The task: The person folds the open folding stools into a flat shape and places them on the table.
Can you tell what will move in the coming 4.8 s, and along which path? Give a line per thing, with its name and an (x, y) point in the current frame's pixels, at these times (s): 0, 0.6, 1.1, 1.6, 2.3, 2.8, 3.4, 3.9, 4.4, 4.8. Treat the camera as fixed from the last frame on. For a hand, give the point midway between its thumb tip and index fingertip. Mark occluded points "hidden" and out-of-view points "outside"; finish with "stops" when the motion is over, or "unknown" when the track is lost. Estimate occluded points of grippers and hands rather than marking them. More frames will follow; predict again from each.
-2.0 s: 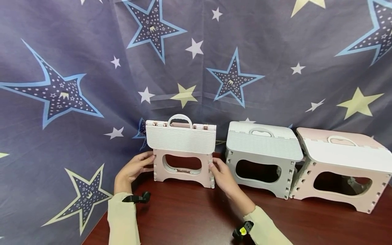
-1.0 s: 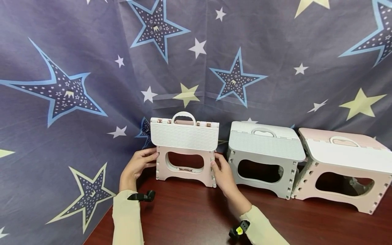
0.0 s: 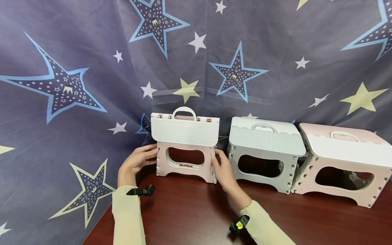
small pink folding stool with pale blue-white seat: (186, 146) (185, 146) (185, 146) (186, 143) (188, 140) (187, 143) (186, 146) (186, 150) (186, 152) (186, 154)
right hand: (207, 153) (206, 154) (206, 153) (208, 150) (210, 148) (209, 150) (207, 153) (206, 157) (204, 161) (204, 164)

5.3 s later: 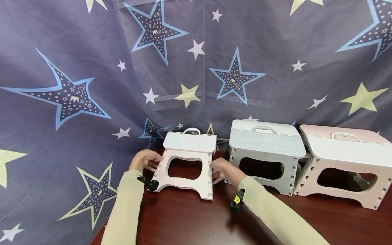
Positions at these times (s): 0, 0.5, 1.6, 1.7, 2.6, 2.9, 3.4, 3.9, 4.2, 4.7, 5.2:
small pink folding stool with pale blue-white seat: (187, 159) (187, 163) (187, 166) stops

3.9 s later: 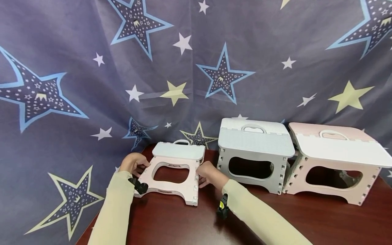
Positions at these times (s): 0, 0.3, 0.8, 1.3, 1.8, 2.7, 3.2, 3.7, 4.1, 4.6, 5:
left hand: (145, 165) (145, 165) (146, 166) (145, 166) (148, 162) (198, 129) (208, 131) (212, 136) (213, 141) (215, 147) (216, 150)
right hand: (193, 173) (193, 173) (193, 173) (192, 172) (189, 174) (232, 142) (272, 137) (280, 145) (280, 151) (275, 155) (274, 158)

